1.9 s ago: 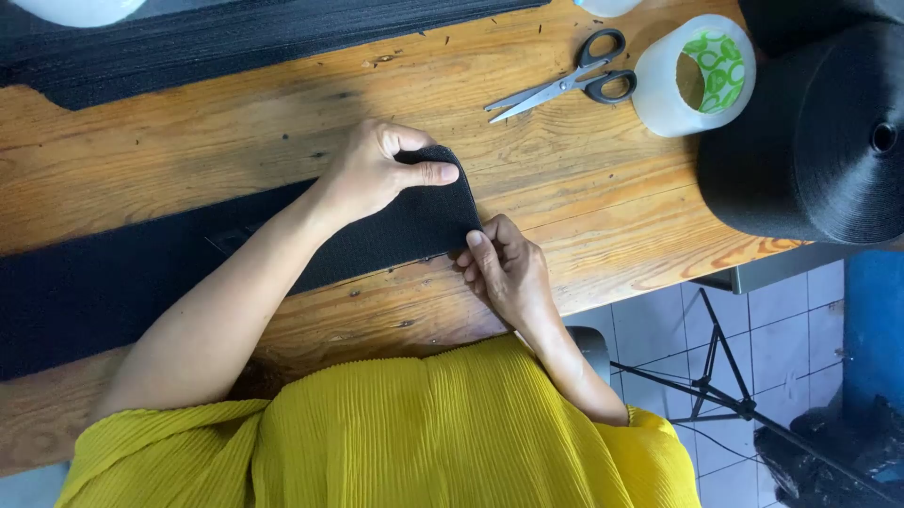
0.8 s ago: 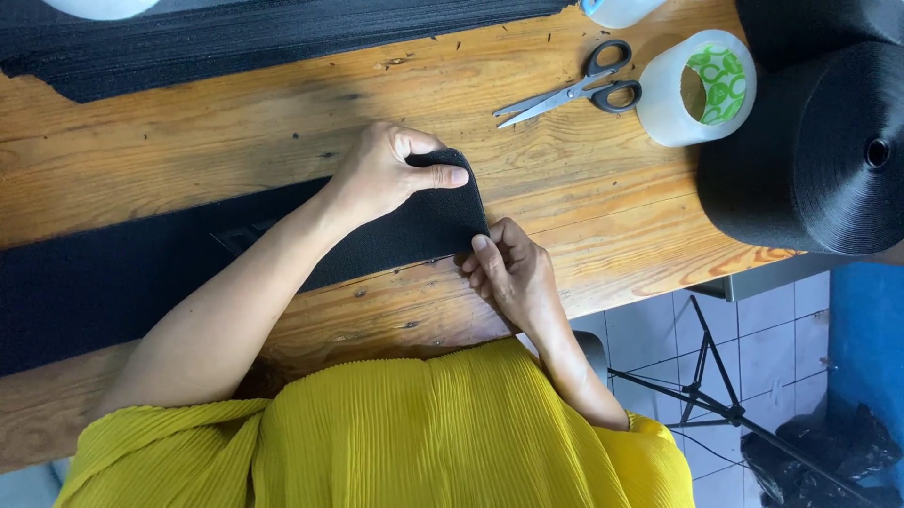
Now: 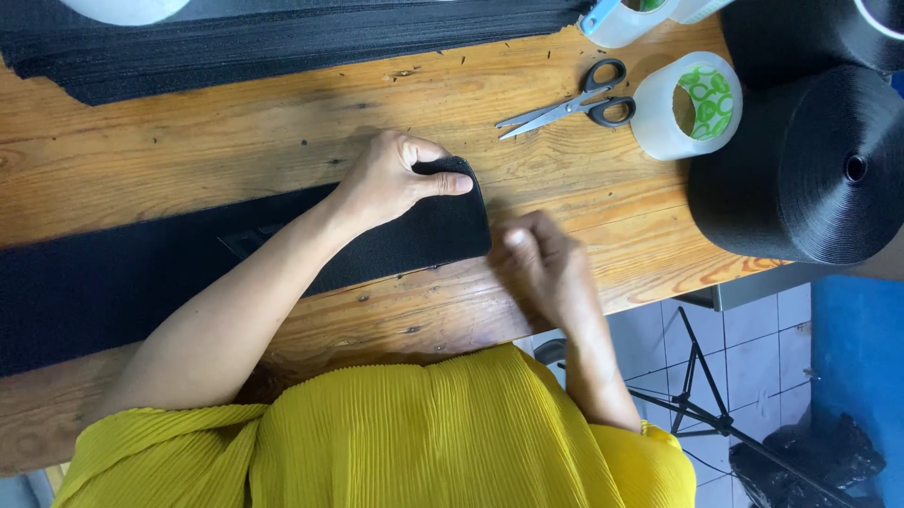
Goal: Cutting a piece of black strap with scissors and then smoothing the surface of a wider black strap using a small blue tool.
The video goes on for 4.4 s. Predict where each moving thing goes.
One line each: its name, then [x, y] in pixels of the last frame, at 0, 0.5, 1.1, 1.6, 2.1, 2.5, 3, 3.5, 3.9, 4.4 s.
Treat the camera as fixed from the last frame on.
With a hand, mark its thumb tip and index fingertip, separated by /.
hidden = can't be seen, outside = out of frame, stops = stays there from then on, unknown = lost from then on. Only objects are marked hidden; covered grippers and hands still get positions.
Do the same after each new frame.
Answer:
left hand: [469, 184]/[452, 191] [471, 186]/[472, 172] [478, 184]/[459, 193] [474, 180]/[467, 184] [461, 182]/[457, 173] [467, 183]/[459, 175] [469, 183]/[461, 174] stops
right hand: [506, 232]/[495, 231] [629, 123]/[610, 77] [473, 209]/[485, 207] [473, 212]/[482, 226] [471, 209]/[480, 223] [506, 210]/[486, 231] [475, 235]/[479, 256] stops

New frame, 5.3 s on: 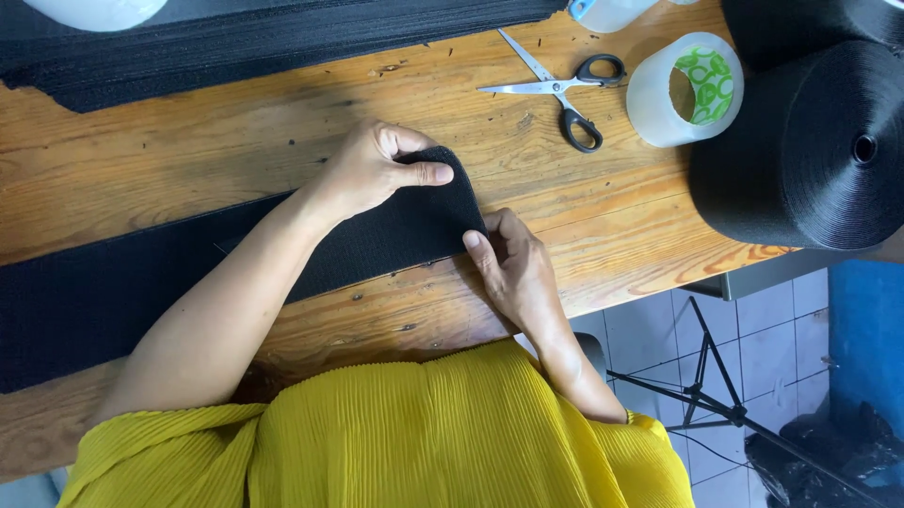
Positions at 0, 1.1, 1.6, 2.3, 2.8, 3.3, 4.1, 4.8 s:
wide black strap: [215, 246] [218, 254] [240, 262] [252, 260] [249, 259] [248, 260] [240, 263] [224, 252]
left hand: [447, 178]/[446, 167] [464, 175]/[460, 168] [461, 171]/[451, 161] [462, 183]/[464, 151] [463, 182]/[456, 161] [462, 182]/[453, 161] [461, 178]/[456, 164] [481, 196]/[480, 192]
right hand: [469, 234]/[477, 240] [470, 210]/[478, 222] [468, 232]/[502, 188] [441, 276]/[463, 211] [440, 272]/[471, 197] [440, 269]/[472, 191] [505, 218]/[508, 186] [466, 235]/[486, 240]

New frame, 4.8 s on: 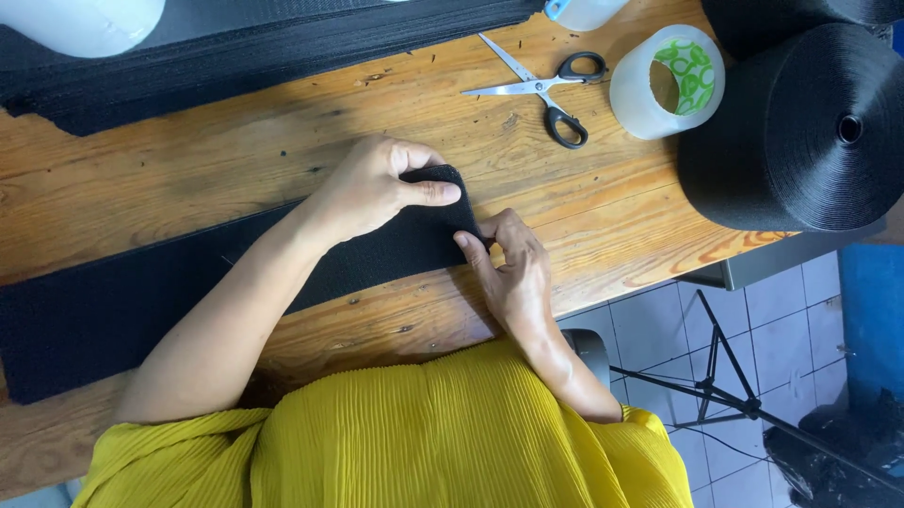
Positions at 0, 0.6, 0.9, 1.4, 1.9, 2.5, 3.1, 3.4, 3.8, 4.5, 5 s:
left hand: [464, 195]/[465, 192] [458, 182]/[458, 175] [459, 181]/[455, 170] [454, 175]/[450, 170] [455, 171]/[452, 166] stops
right hand: [456, 236]/[477, 240] [464, 232]/[479, 238] [466, 231]/[478, 240] [467, 238]/[480, 245] [460, 237]/[477, 250] [466, 248]/[474, 258] [492, 246]/[462, 242] [494, 244]/[461, 253] [486, 235]/[478, 231] [471, 237]/[483, 214] [486, 229]/[484, 215]

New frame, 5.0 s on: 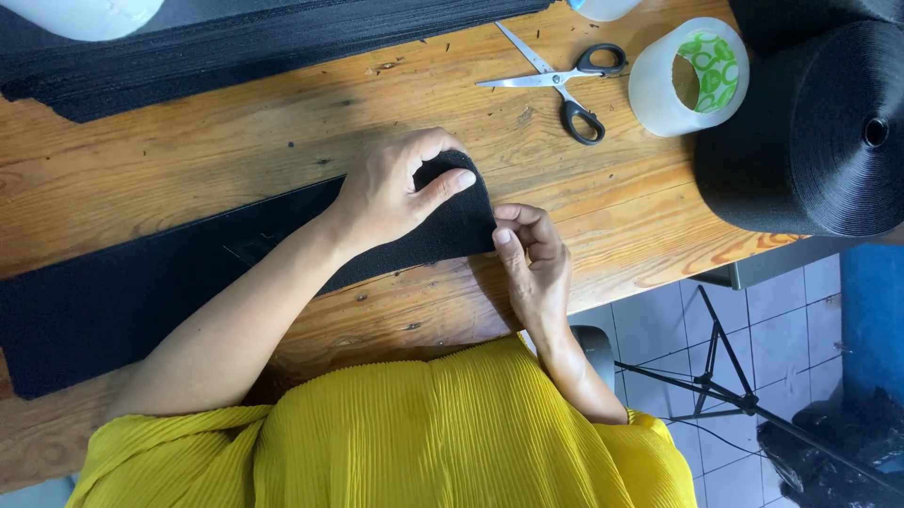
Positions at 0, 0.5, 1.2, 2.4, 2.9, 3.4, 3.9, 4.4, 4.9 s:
left hand: [469, 172]/[469, 156] [470, 174]/[471, 160] [467, 176]/[466, 164] [454, 175]/[454, 166] [465, 180]/[468, 170] [466, 176]/[461, 171] [466, 174]/[465, 172] [458, 169]/[454, 167] [460, 169]/[455, 164]
right hand: [500, 226]/[497, 211] [485, 227]/[493, 223] [485, 233]/[489, 240] [480, 230]/[489, 238] [481, 230]/[486, 239] [479, 227]/[485, 239] [483, 226]/[488, 233] [483, 226]/[490, 231] [502, 209]/[505, 195]

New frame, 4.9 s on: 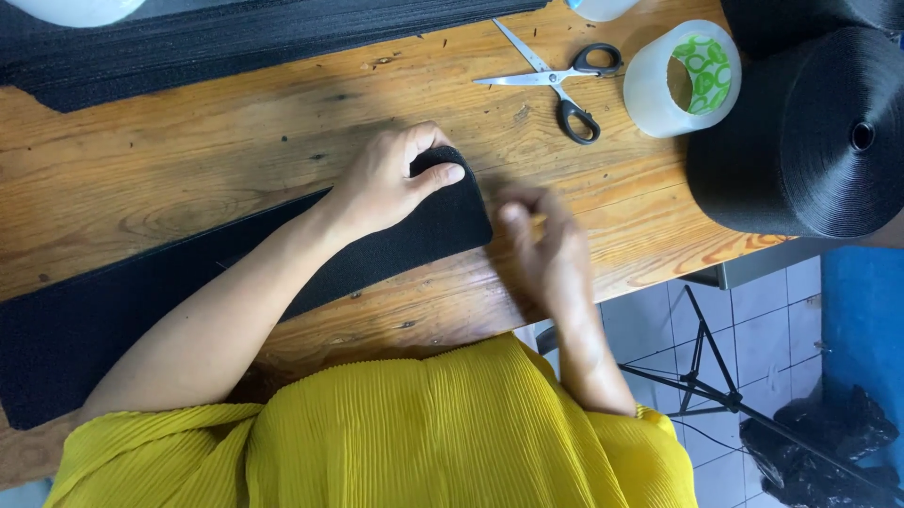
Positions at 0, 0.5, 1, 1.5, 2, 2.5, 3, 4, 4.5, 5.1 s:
black-handled scissors: [552, 78] [552, 78] [549, 87] [558, 118] [531, 253] [510, 250] [508, 246] [508, 243] stops
right hand: [500, 209]/[503, 194] [567, 137]/[582, 124] [565, 129]/[581, 58] [564, 155]/[594, 146] [517, 313]/[520, 290] [497, 315]/[520, 288] [504, 310]/[527, 284] [500, 305]/[529, 283] [496, 301]/[529, 283] [504, 288]/[532, 277]

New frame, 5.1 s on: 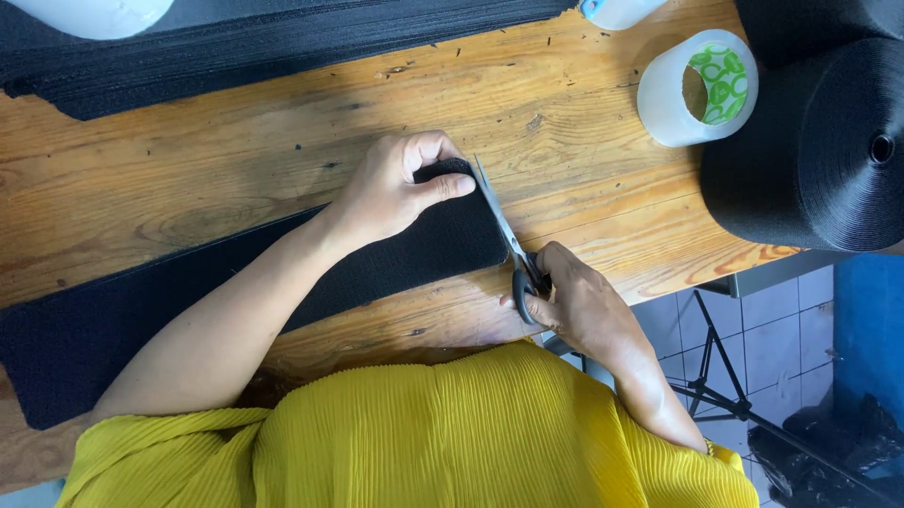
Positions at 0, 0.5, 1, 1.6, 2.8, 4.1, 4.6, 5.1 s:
right hand: [510, 297]/[538, 286] [514, 317]/[541, 296] [506, 305]/[534, 286] [509, 301]/[538, 285] [507, 292]/[534, 277] [499, 310]/[532, 287] [506, 303]/[536, 284] [512, 292]/[536, 279]

